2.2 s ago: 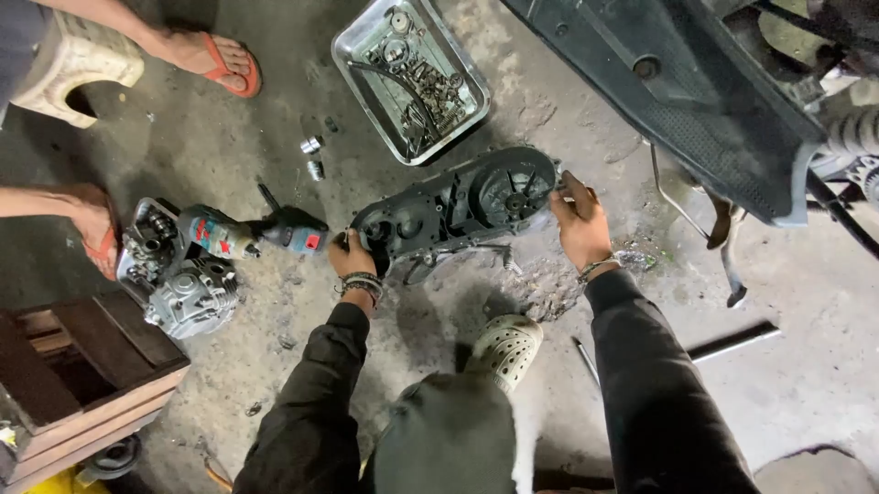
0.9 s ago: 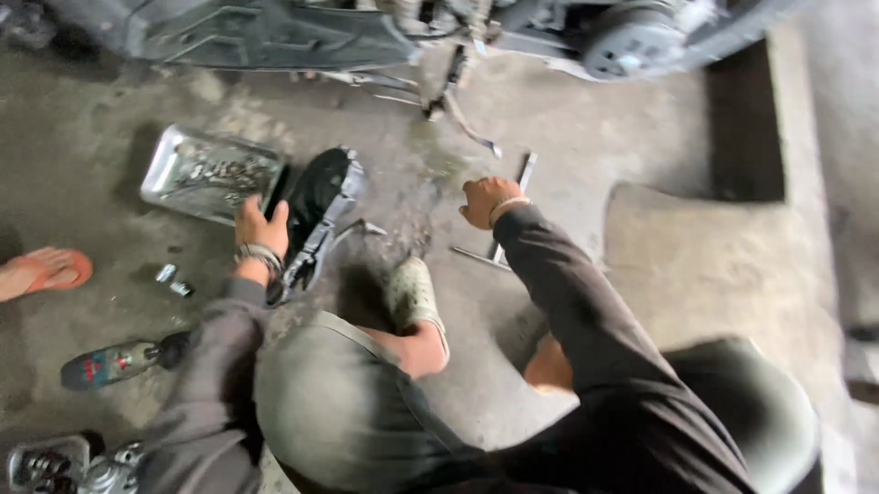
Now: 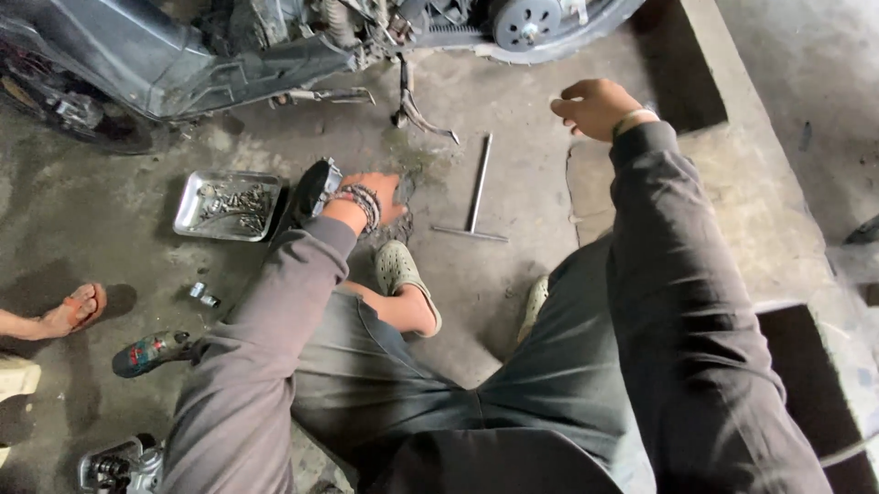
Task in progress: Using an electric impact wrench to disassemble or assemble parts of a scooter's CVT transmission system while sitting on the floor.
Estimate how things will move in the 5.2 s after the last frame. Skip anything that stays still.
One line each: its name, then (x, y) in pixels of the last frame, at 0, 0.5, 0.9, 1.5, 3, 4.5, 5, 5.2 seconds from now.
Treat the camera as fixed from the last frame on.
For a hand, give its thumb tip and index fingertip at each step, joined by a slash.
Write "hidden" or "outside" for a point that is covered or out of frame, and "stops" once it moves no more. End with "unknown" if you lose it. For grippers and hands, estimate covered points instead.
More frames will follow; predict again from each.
left hand: (399, 210)/(387, 190) (433, 215)/(426, 194) (481, 310)/(463, 303) (503, 337)/(489, 341) (437, 183)/(430, 161) (447, 165)/(443, 156) (443, 169)/(435, 156) (441, 170)/(435, 156)
right hand: (561, 106)/(561, 108) (553, 114)/(556, 118) (548, 116)/(556, 111) (504, 115)/(502, 105) (541, 70)/(561, 67) (538, 59)/(537, 72) (543, 49)/(554, 59) (542, 43)/(540, 62)

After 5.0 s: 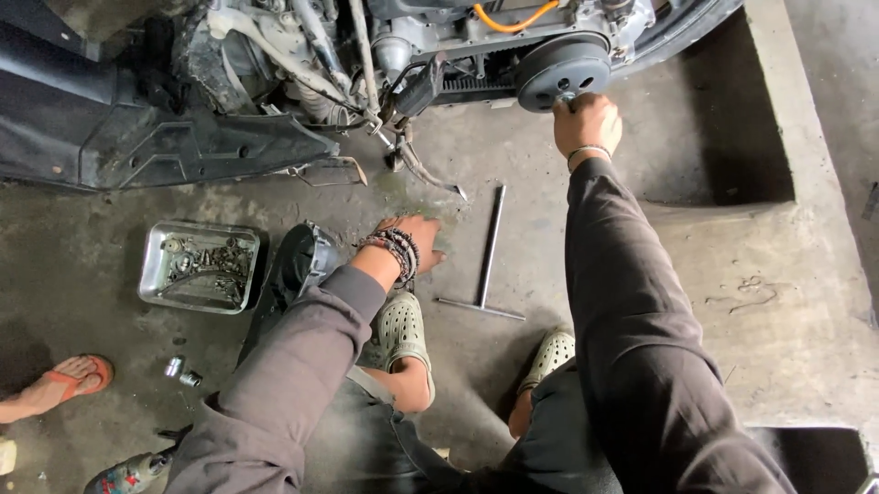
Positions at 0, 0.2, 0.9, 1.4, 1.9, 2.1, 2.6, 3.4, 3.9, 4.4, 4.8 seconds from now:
teal cordless impact wrench: (135, 473) (135, 473) (135, 473) (135, 473) (135, 473) (165, 466) outside (501, 261) (622, 219) (592, 240) (595, 248)
left hand: (437, 255)/(428, 235) (435, 256)/(428, 234) (430, 243)/(426, 219) (380, 323)/(376, 316) (245, 430)/(201, 492) (203, 423)/(162, 460) (163, 451)/(133, 486) (491, 281)/(497, 232) (514, 252)/(516, 217) (485, 264)/(483, 238) (481, 264)/(478, 236)
right hand: (560, 106)/(572, 117) (559, 100)/(556, 119) (545, 124)/(570, 125) (424, 312)/(426, 258) (396, 337)/(396, 305) (404, 332)/(405, 306) (389, 309)/(386, 285) (462, 260)/(461, 225) (588, 222)/(608, 223) (570, 242)/(580, 245) (567, 245)/(590, 249)

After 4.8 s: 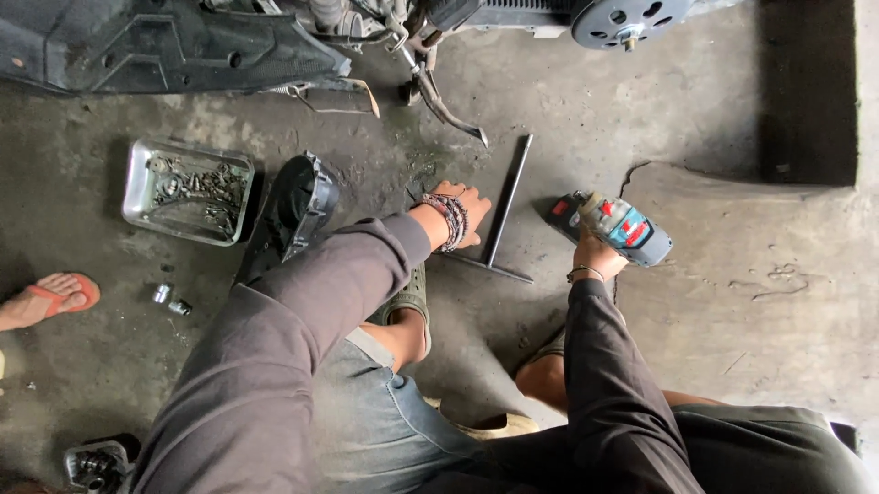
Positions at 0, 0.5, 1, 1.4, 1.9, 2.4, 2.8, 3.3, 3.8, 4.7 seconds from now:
teal cordless impact wrench: (611, 228) (613, 228) (611, 225) (627, 235) (677, 255) stops
chrome socket: (180, 306) (180, 306) (180, 306) (180, 306) (180, 306) (180, 306) (238, 288) (427, 189) (765, 210) (762, 156)
left hand: (477, 239)/(477, 206) (477, 237)/(476, 207) (475, 238)/(474, 207) (500, 228)/(497, 190) (321, 320)/(326, 316) (284, 321)/(256, 309) (234, 288)/(222, 289) (430, 159)/(436, 191) (750, 144)/(722, 154) (733, 128)/(732, 127)
right hand: (581, 220)/(608, 226) (579, 218)/(609, 221) (579, 216)/(614, 217) (589, 231)/(628, 249) (375, 278)/(382, 242) (359, 287)/(360, 285) (344, 277)/(357, 262) (421, 225)/(447, 155) (699, 230)/(832, 181) (806, 242)/(850, 214)

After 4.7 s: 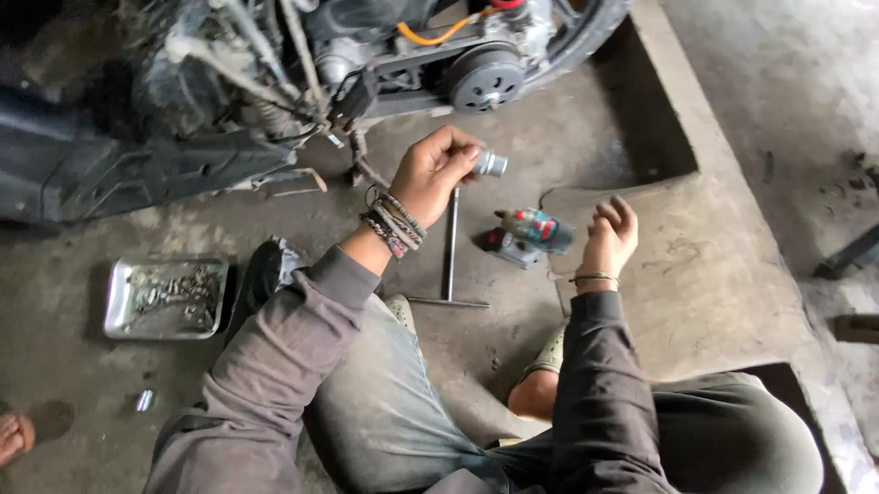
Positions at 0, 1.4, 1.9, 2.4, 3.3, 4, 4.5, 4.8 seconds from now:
teal cordless impact wrench: (529, 236) (560, 227) (555, 231) (554, 231) (544, 237) (544, 219) stops
chrome socket: (490, 165) (489, 159) (480, 159) (471, 174) (484, 165) (482, 146) (484, 140) (477, 138)
left hand: (478, 153)/(482, 152) (474, 152)/(492, 141) (486, 163)/(498, 144) (486, 150)/(474, 179) (489, 193)/(499, 177) (474, 133)/(486, 113) (514, 151)/(509, 144) (510, 148)/(502, 141)
right hand: (598, 222)/(615, 197) (571, 217)/(546, 214) (583, 221)/(541, 201) (558, 244)/(529, 210) (563, 248)/(525, 225) (547, 220)/(519, 196) (553, 223)/(523, 193) (550, 219)/(529, 188)

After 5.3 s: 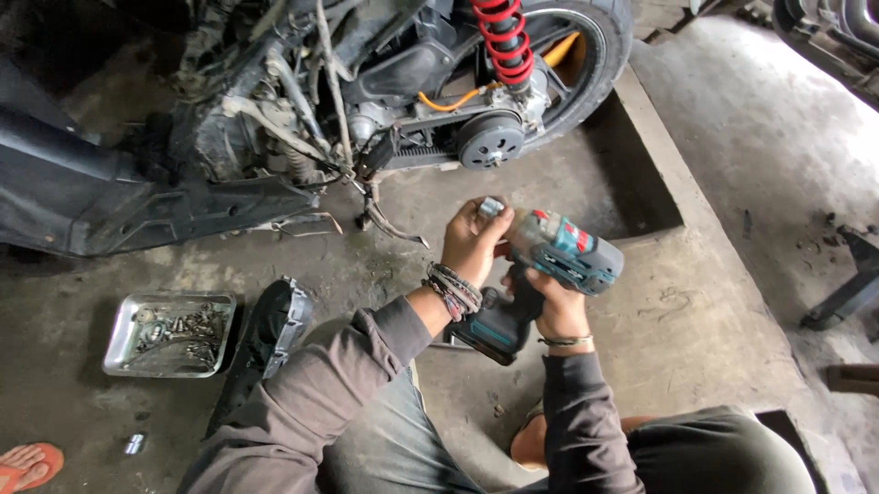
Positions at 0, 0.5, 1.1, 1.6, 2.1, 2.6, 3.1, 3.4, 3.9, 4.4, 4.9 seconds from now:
teal cordless impact wrench: (547, 272) (558, 277) (554, 278) (553, 278) (529, 264) (530, 220) (505, 213) (511, 201) (508, 210) (511, 199) (506, 208)
chrome socket: (490, 207) (500, 213) (499, 213) (500, 218) (493, 196) (517, 172) (500, 169) (504, 157) (504, 163) (507, 153) (502, 161)
left hand: (511, 209)/(502, 203) (521, 218)/(515, 213) (523, 220)/(515, 216) (526, 223)/(517, 219) (513, 185)/(507, 200) (484, 122)/(465, 155) (485, 114)/(470, 144) (486, 116)/(475, 148) stops
right hand: (531, 272)/(528, 251) (540, 282)/(530, 258) (538, 281)/(530, 262) (540, 279)/(523, 271) (495, 259)/(508, 248) (516, 217)/(515, 207) (492, 212)/(492, 199) (503, 194)/(490, 191) (493, 204)/(493, 196) (493, 190)/(480, 194) (485, 201)/(480, 198)

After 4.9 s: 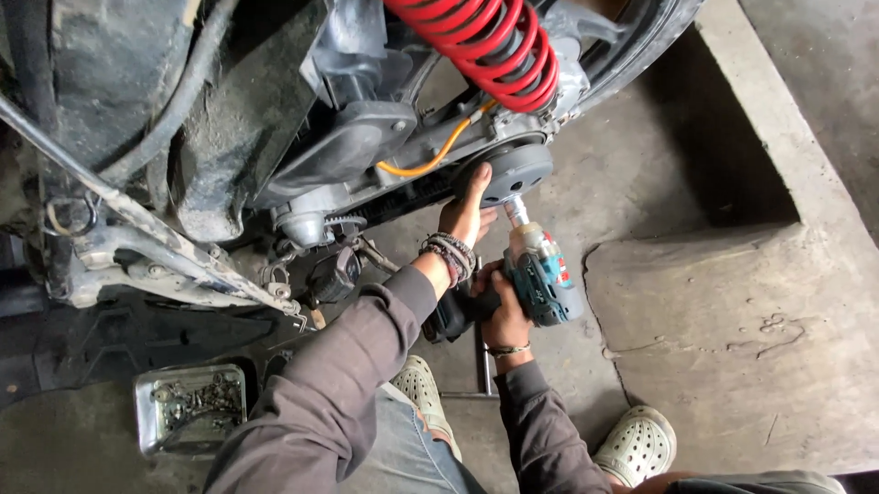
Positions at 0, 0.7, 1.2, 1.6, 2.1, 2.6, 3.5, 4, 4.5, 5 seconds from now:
teal cordless impact wrench: (526, 281) (524, 283) (528, 283) (526, 285) (529, 287) (538, 291) (546, 300) (572, 319) (576, 308) (581, 304)
chrome socket: (515, 210) (517, 211) (519, 213) (519, 213) (518, 217) (524, 216) (526, 232) (520, 233) (518, 223) (519, 215)
left hand: (486, 164)/(477, 193) (489, 163)/(482, 196) (496, 162)/(486, 198) (496, 162)/(488, 199) (494, 162)/(490, 198) (493, 165)/(490, 200) (534, 234)/(533, 253) (541, 240)/(541, 241) (537, 225)/(531, 232) (536, 221)/(532, 230)
right hand: (496, 275)/(489, 266) (501, 272)/(484, 270) (500, 273)/(487, 279) (496, 277)/(493, 272) (500, 280)/(496, 273) (514, 289)/(511, 261) (512, 306)/(515, 291) (533, 321)/(540, 300) (561, 308)/(546, 281) (585, 312)/(566, 267)

